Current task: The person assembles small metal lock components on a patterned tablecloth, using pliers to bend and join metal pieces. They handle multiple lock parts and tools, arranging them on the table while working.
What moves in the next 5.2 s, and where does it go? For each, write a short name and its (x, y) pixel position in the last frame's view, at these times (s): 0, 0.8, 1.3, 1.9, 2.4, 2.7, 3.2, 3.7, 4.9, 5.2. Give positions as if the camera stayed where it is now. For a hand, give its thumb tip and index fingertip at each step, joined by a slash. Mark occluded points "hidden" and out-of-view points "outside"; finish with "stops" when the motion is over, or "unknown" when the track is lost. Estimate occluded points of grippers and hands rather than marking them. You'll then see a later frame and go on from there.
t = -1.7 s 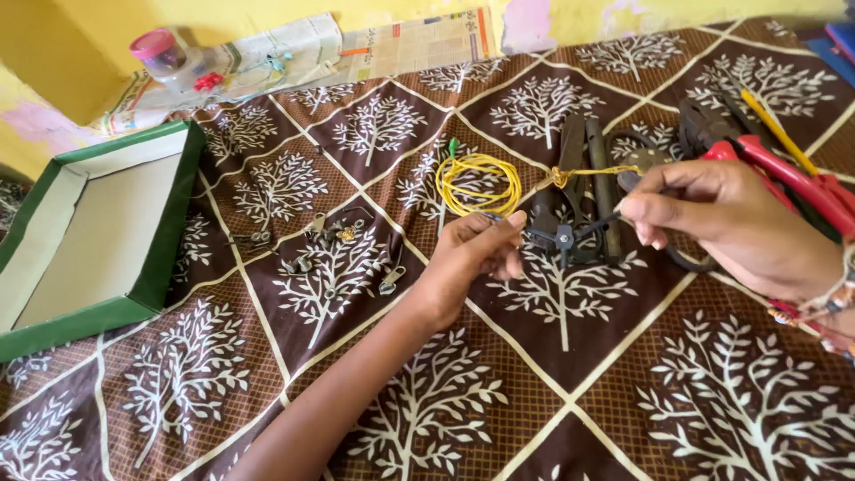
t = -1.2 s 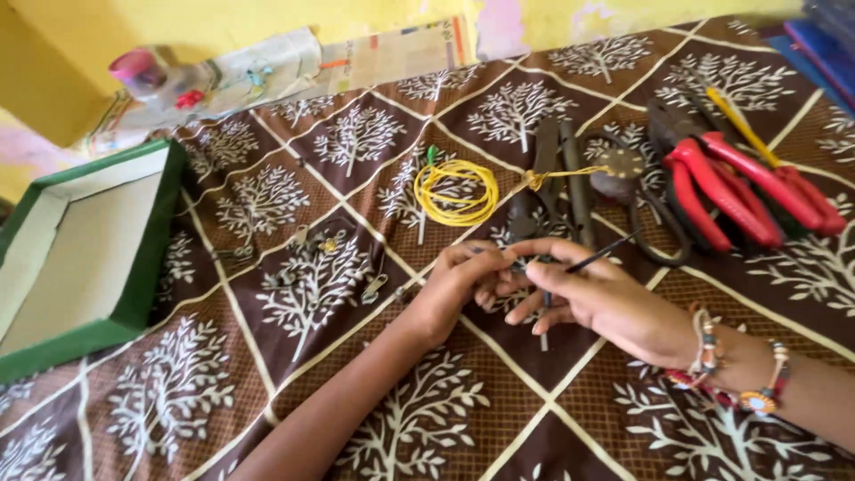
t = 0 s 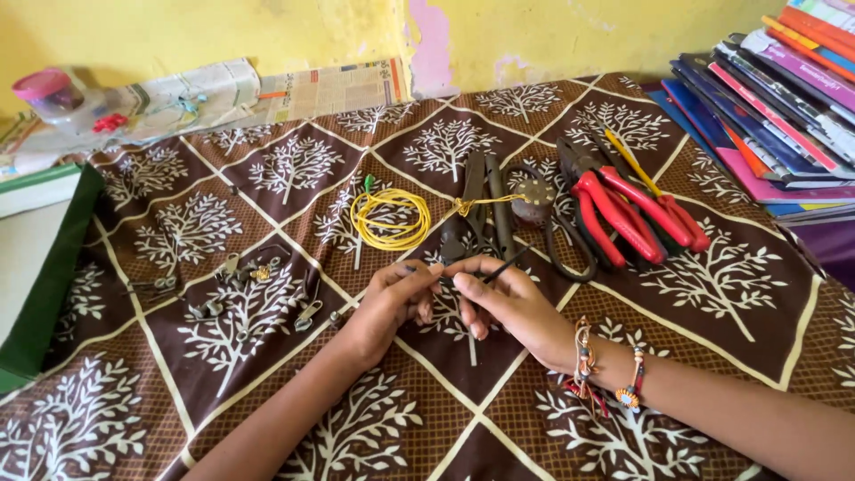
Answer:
small black tool with thin prongs: (468, 282) (463, 276) (447, 284) (446, 286) (449, 284) (448, 286) (453, 284) (448, 269) (454, 265) (441, 280)
left hand: (432, 269)/(435, 288) (435, 268)/(454, 300) (428, 266)/(436, 304) (429, 266)/(436, 303) (433, 265)/(440, 302) (431, 267)/(439, 305) (438, 272)/(444, 307) (428, 259)/(439, 297) (426, 258)/(436, 277) (426, 269)/(432, 295)
right hand: (465, 282)/(448, 280) (479, 274)/(503, 214) (456, 303)/(444, 262) (456, 303)/(445, 265) (459, 303)/(450, 263) (460, 304)/(449, 267) (464, 307)/(453, 265) (461, 295)/(451, 254) (460, 283)/(446, 256) (456, 286)/(440, 270)

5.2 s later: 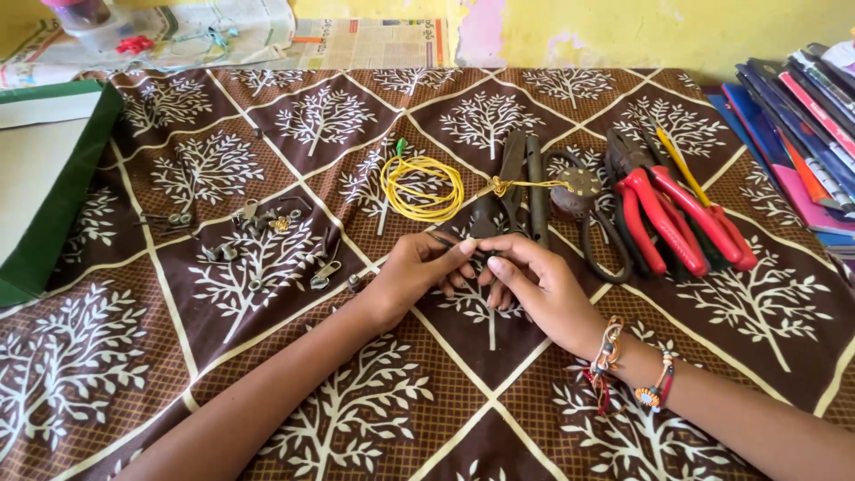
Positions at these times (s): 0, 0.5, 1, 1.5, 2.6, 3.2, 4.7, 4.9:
small black tool with thin prongs: (481, 258) (479, 260) (477, 243) (471, 250) (447, 276) (436, 283) (458, 234) (456, 230)
left hand: (468, 246)/(468, 272) (462, 238)/(464, 262) (450, 225)/(456, 251) (452, 228)/(452, 247) (415, 201)/(420, 234) (412, 198)/(422, 228) (447, 251)/(447, 244) (447, 249)/(446, 243)
right hand: (496, 266)/(479, 249) (484, 284)/(471, 238) (490, 257)/(488, 243) (482, 276)/(475, 243) (470, 313)/(443, 289) (472, 318)/(440, 296) (486, 265)/(466, 246) (486, 264)/(464, 248)

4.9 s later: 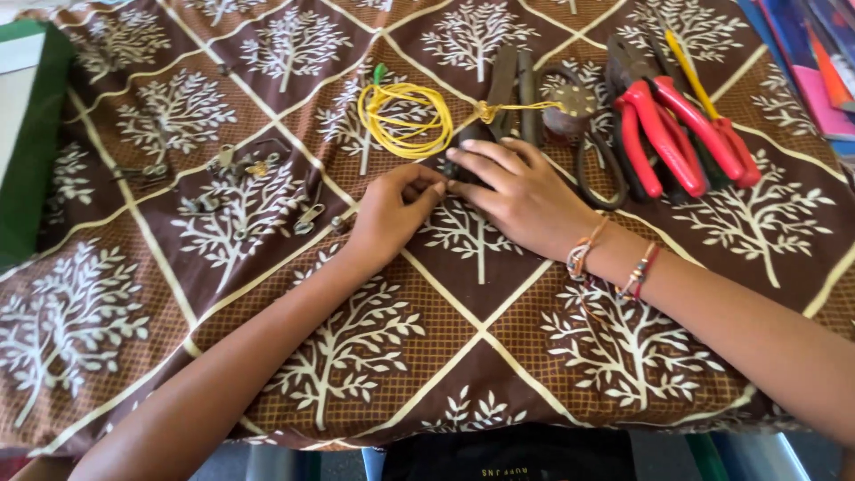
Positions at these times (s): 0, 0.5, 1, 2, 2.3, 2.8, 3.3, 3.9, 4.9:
large dark loop-handled scissors: (586, 139) (586, 139) (586, 139) (586, 139) (586, 139) (568, 135) (568, 138) (567, 135) (568, 127)
left hand: (440, 191)/(439, 184) (416, 169)/(418, 167) (433, 182)/(433, 182) (485, 250)/(506, 204) (512, 237)/(519, 211) (522, 195)/(526, 173) (525, 196)/(534, 170) stops
right hand: (483, 205)/(459, 189) (475, 212)/(452, 194) (465, 203)/(462, 141) (545, 223)/(518, 183) (547, 211)/(535, 184) (577, 205)/(572, 171) (593, 206)/(571, 183) (604, 198)/(571, 177) (549, 201)/(564, 157)

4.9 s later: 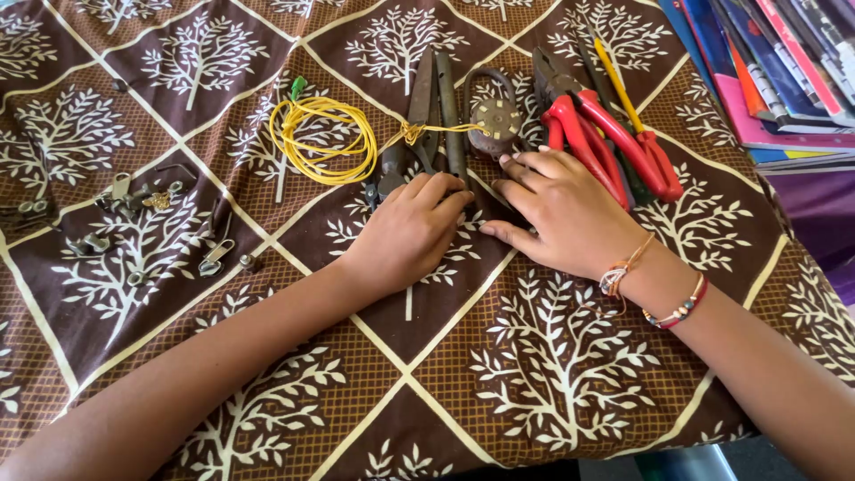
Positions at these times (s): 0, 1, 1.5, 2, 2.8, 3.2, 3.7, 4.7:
large red-handled pliers: (581, 120) (581, 120) (581, 120) (581, 120) (581, 120) (602, 118) (590, 115) (582, 122)
yellow screwdriver with red handle: (641, 131) (641, 131) (641, 131) (641, 131) (641, 131) (641, 131) (663, 104) (657, 116)
dark green screwdriver: (633, 176) (633, 176) (633, 176) (633, 176) hidden hidden (661, 174) (650, 176)
dark metal rod: (452, 123) (452, 123) (452, 123) (452, 123) (464, 136) (457, 122) stops
large dark loop-handled scissors: (505, 150) (505, 151) (507, 154) (507, 154) (507, 154) (528, 144) (518, 142) (512, 141)
left hand: (457, 224)/(466, 197) (457, 225)/(472, 198) (451, 228)/(472, 197) (459, 227)/(472, 199) (469, 227)/(468, 188) (536, 232)/(546, 193) (579, 214)/(559, 132) (567, 205)/(552, 141)
right hand: (488, 233)/(503, 182) (500, 222)/(498, 191) (509, 247)/(482, 232) (512, 260)/(481, 242) (519, 216)/(506, 198) (612, 158)/(603, 93) (620, 204)/(608, 135) (650, 206)/(609, 144)

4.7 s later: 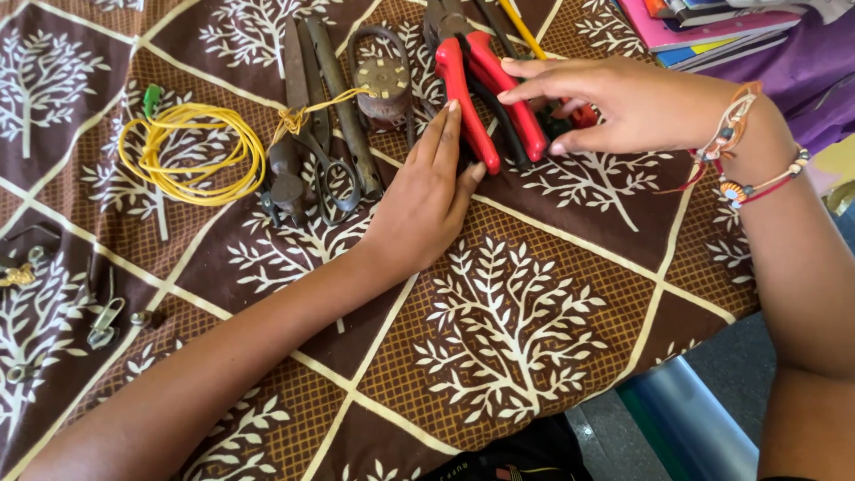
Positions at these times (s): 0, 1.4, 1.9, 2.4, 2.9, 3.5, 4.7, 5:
large red-handled pliers: (473, 77) (478, 72) (482, 70) stops
red and black pliers: hidden hidden (476, 137) (468, 139) (476, 128) (481, 121) (486, 119) (490, 117)
yellow screwdriver with red handle: (544, 57) (542, 54) (536, 38) (514, 48) (513, 51) (534, 44) stops
dark green screwdriver: (550, 120) (546, 98) (549, 95) hidden hidden (556, 90) stops
left hand: (478, 168)/(448, 104) (476, 179)/(456, 99) (476, 175)/(459, 95) (477, 173)/(447, 86) (484, 174)/(457, 92) stops
right hand: (556, 151)/(503, 96) (562, 32)/(544, 21) (557, 41)/(554, 18) (513, 98)/(508, 62) (515, 97)/(513, 67) (578, 76)/(566, 58) stops

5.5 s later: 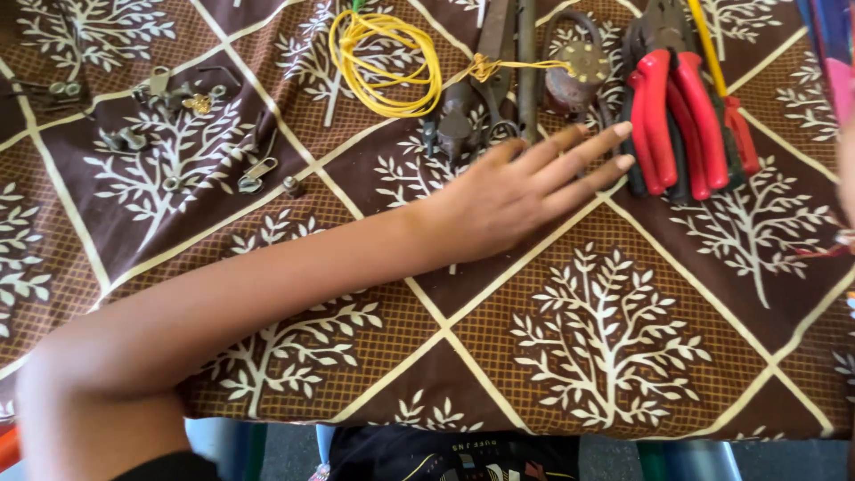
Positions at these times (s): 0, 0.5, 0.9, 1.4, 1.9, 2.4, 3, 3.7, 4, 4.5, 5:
small black hex key: (222, 69) (222, 69) (222, 69) (222, 69) (222, 69) (222, 69) (222, 69) (222, 69) (207, 77) (257, 96) (363, 147)
thin dark metal strip: (263, 134) (263, 134) (263, 134) (233, 160) (239, 164) (246, 163) (220, 139) (247, 127) (247, 124) (251, 120) (348, 150)
left hand: (546, 198)/(619, 157) (205, 127)/(200, 107) (208, 162)/(202, 137) (107, 129)/(74, 112) (123, 128)/(93, 112) (125, 128)/(101, 103) (202, 136)/(188, 108) (221, 146)/(213, 141) (223, 145)/(214, 145) (225, 138)/(220, 146) (306, 157)/(323, 163)
right hand: (771, 106)/(771, 74) (532, 219)/(503, 214) (305, 169)/(280, 156) (251, 162)/(249, 145) (266, 169)/(230, 151) (276, 162)/(250, 147) (221, 134)/(197, 101) (236, 104)/(202, 56) (218, 85)/(212, 67) (235, 54)/(254, 49) (379, 181)/(362, 154)

